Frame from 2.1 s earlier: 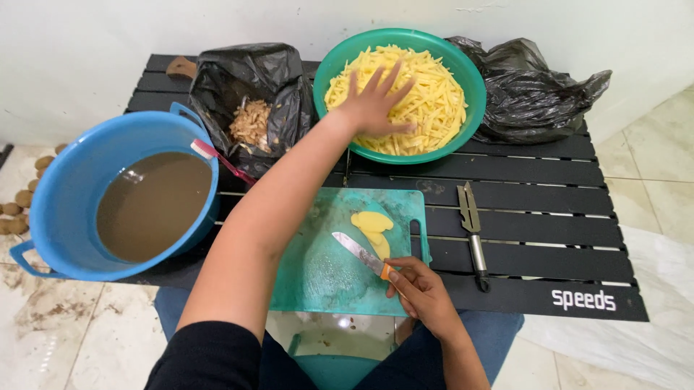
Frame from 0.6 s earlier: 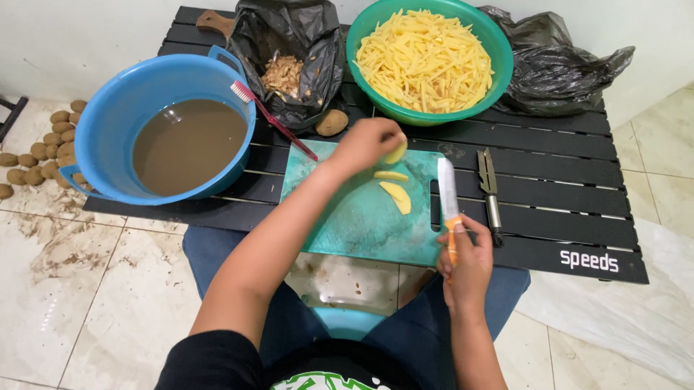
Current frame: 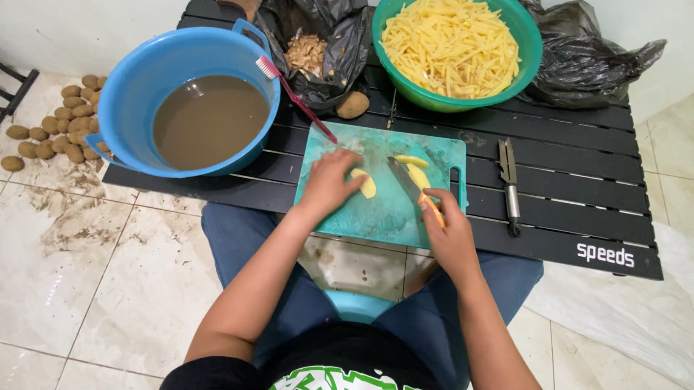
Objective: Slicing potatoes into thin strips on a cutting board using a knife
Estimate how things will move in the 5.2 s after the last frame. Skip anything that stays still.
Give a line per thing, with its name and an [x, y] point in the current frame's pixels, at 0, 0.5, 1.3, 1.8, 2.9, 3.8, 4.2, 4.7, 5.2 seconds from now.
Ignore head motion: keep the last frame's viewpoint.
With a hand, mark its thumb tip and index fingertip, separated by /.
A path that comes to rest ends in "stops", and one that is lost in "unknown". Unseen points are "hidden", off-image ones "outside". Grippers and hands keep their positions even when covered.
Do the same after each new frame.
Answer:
orange-handled knife: [415, 192] [385, 183] [398, 199] [399, 217] [409, 218] [388, 201] [390, 204] [423, 246] [375, 189]
left hand: [362, 179]/[364, 162] [371, 204]/[365, 184] [368, 202]/[357, 181] [367, 200]/[357, 180] [365, 201]/[355, 180] [367, 201]/[363, 186] [369, 200]/[368, 187] [366, 202]/[365, 191] [360, 194]/[357, 184]
right hand: [424, 207]/[424, 191] [392, 193]/[386, 181] [411, 215]/[408, 206] [410, 234]/[402, 223] [421, 234]/[416, 224] [396, 216]/[394, 209] [397, 218]/[393, 208] [436, 266]/[432, 253] [381, 204]/[377, 194]

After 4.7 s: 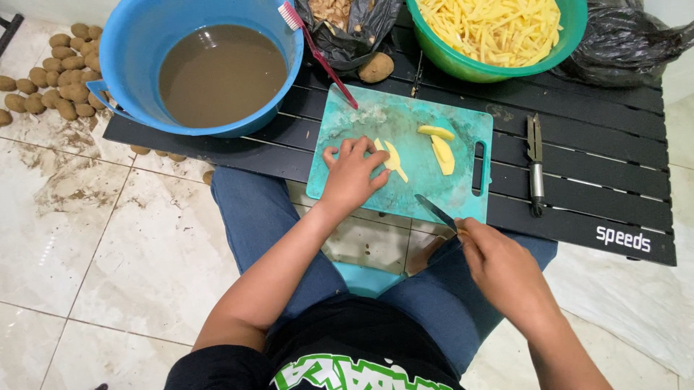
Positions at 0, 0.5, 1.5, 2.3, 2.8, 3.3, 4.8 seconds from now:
orange-handled knife: [448, 221] [400, 160] [438, 187] [429, 175] [556, 45] [511, 79] [576, 43]
oval potato slice: [389, 158] [389, 157] [390, 157] [401, 150] outside hidden hidden
thin potato strip: [401, 173] [401, 173] [401, 173] [401, 173] [401, 173] [401, 173] outside
left hand: [384, 174]/[384, 162] [378, 165]/[375, 154] [379, 165]/[373, 156] [370, 153]/[368, 144] [371, 151]/[370, 144] [371, 151]/[370, 147] [383, 162]/[381, 165]
right hand: [462, 242]/[456, 229] [406, 175]/[401, 164] [448, 203]/[443, 186] [446, 181]/[439, 170] [567, 60]/[576, 49] [509, 100]/[515, 77] [582, 58]/[591, 52]

